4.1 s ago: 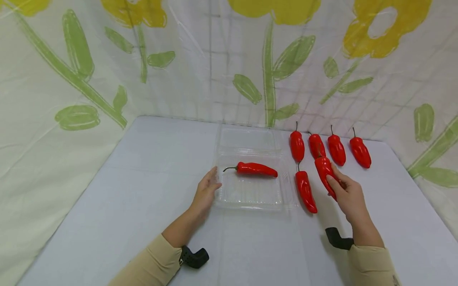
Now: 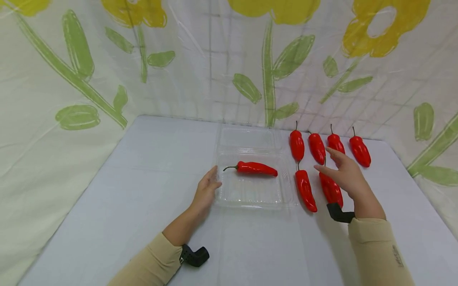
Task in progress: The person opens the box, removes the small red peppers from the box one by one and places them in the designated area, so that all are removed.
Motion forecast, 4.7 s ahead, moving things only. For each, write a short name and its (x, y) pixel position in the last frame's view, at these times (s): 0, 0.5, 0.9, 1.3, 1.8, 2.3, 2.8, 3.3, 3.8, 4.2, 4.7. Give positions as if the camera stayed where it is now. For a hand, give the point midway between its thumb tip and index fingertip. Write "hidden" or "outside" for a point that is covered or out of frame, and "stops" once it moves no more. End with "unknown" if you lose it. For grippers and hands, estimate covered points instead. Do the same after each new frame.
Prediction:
red pepper: (256, 168) (256, 168) (256, 168) (256, 168) (255, 169) (253, 174) (253, 178) (255, 167) (275, 163) (292, 166) (319, 172)
right hand: (318, 156) (291, 150) (269, 155) (258, 159) (250, 168) (242, 172) (238, 175) (244, 164) (268, 158) (289, 161) (318, 166)

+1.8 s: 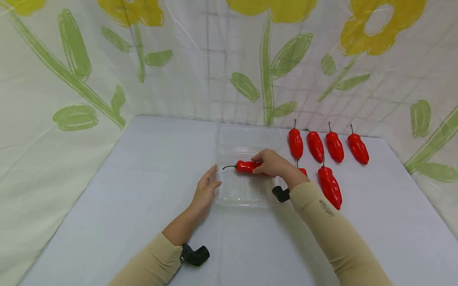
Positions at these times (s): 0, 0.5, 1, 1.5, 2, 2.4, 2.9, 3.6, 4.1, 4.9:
red pepper: (254, 168) (252, 172) (252, 176) (254, 165) (274, 161) (291, 164) (318, 170) (356, 172) (367, 173) (354, 181)
right hand: (250, 166) (241, 171) (237, 173) (243, 163) (267, 156) (288, 160) (317, 164) (356, 163) (365, 166) (351, 178)

